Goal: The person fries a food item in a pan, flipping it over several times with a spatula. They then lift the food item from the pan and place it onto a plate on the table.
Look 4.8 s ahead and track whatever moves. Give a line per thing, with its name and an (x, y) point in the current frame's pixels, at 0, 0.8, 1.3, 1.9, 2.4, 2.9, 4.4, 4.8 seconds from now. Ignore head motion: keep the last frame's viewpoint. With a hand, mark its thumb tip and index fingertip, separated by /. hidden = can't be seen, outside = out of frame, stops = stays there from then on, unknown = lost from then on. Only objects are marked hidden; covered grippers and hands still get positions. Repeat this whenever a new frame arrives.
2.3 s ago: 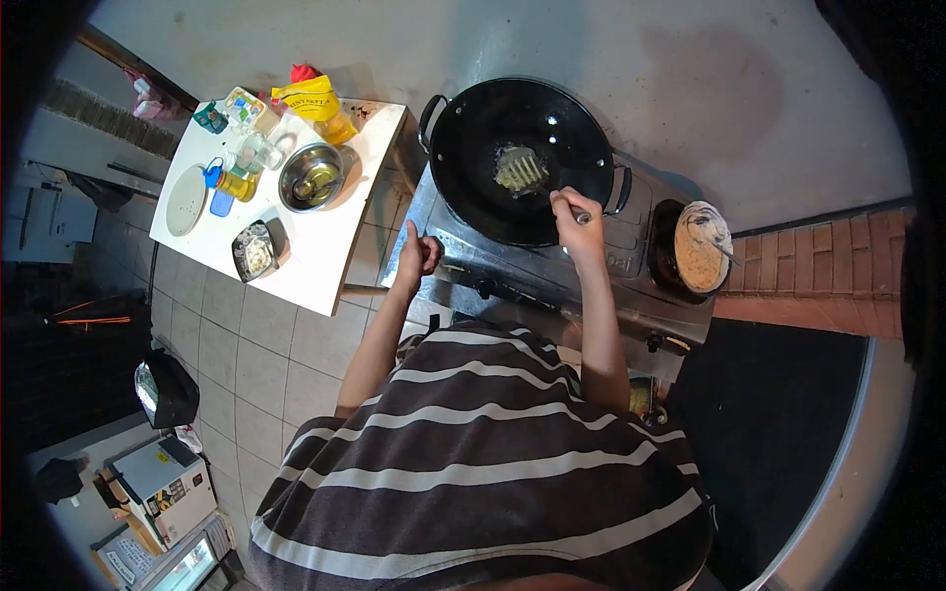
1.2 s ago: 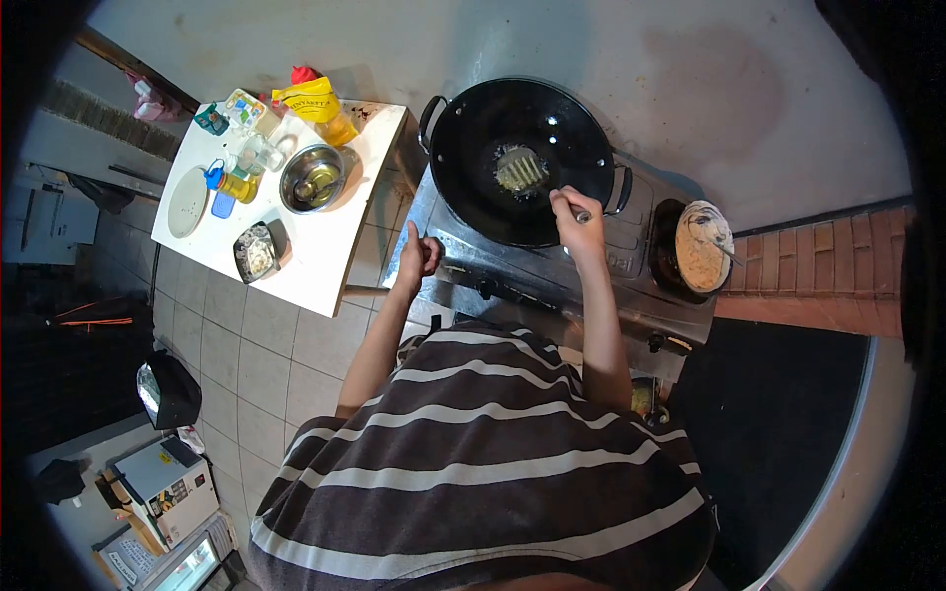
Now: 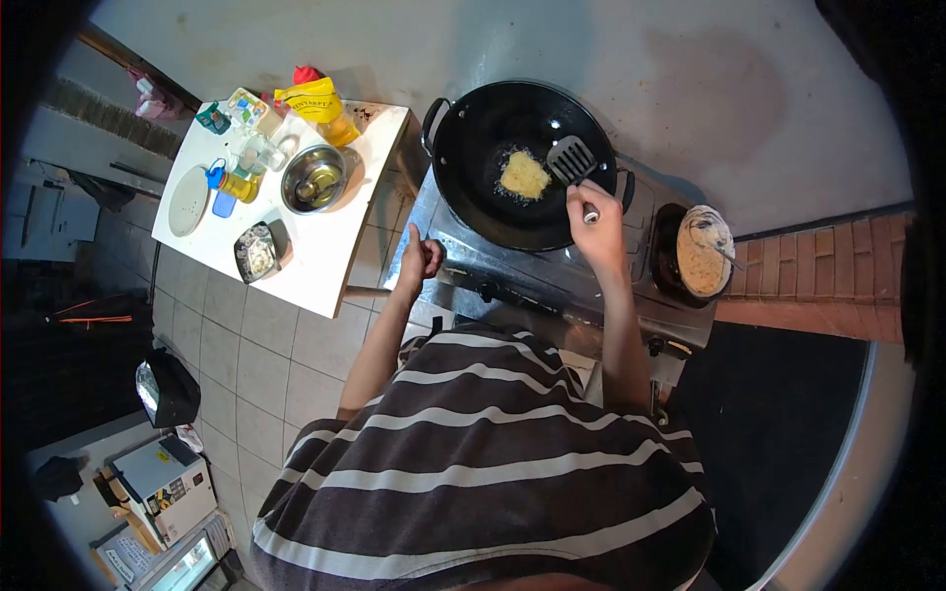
black slotted spatula: (576, 177) (559, 197) (560, 185) (555, 180) (569, 186) (532, 190) stops
right hand: (570, 185)/(577, 202) (554, 207)/(565, 222) (552, 195)/(558, 207) (551, 189)/(558, 204) (563, 194)/(573, 213) (552, 191)/(557, 220) (550, 196)/(555, 220) (549, 198)/(556, 221)

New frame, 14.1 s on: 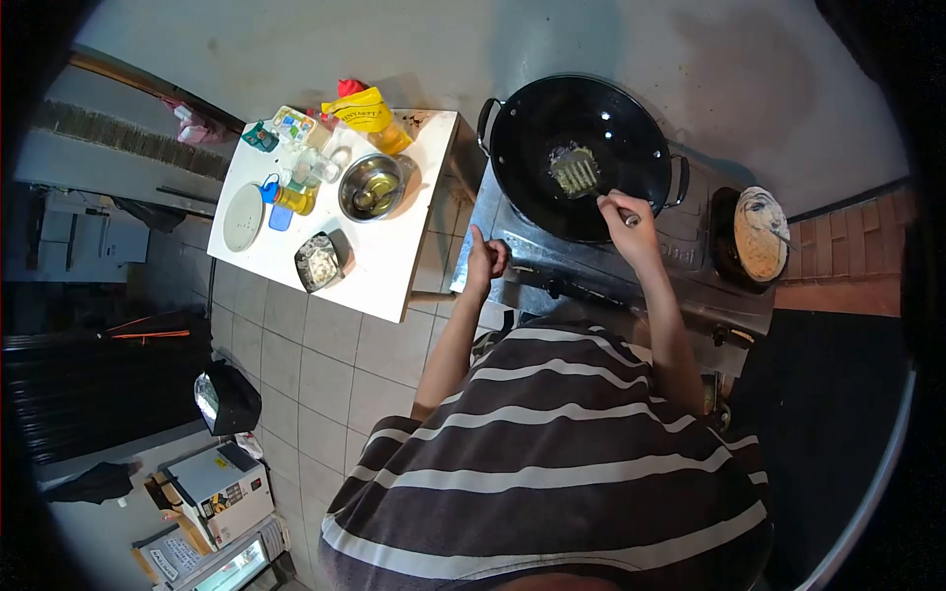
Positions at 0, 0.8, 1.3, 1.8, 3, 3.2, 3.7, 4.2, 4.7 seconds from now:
black slotted spatula: (591, 188) (590, 190) (590, 191) (590, 192) (619, 163) (630, 161) (601, 170) (632, 157) (622, 169)
golden fried fritter: (572, 170) (572, 170) (572, 170) (572, 170) (572, 170) (577, 170) (555, 181) (573, 167) (573, 167)

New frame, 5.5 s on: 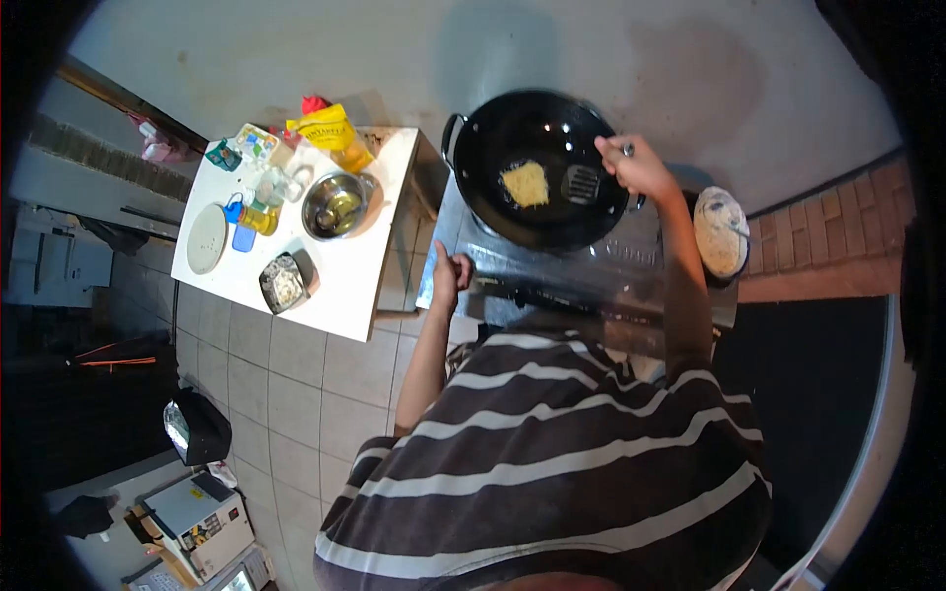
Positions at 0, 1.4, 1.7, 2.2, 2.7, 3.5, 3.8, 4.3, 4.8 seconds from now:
black slotted spatula: (590, 176) (617, 175) (609, 178) (603, 182) (599, 187) (588, 172) (571, 169) (590, 176) (594, 174)
left hand: (437, 239)/(462, 271) (438, 234)/(461, 270) (438, 234)/(462, 271) (435, 236)/(464, 269) (449, 267)/(447, 270) (475, 282)/(453, 260) (477, 283)/(451, 259) (494, 283)/(462, 260) (495, 282)/(462, 259)
right hand: (596, 135)/(615, 166) (631, 134)/(637, 134) (619, 138)/(626, 138) (606, 140)/(613, 137) (596, 151)/(602, 141) (605, 140)/(614, 140) (585, 143)/(595, 143) (596, 146)/(603, 142) (600, 143)/(605, 136)

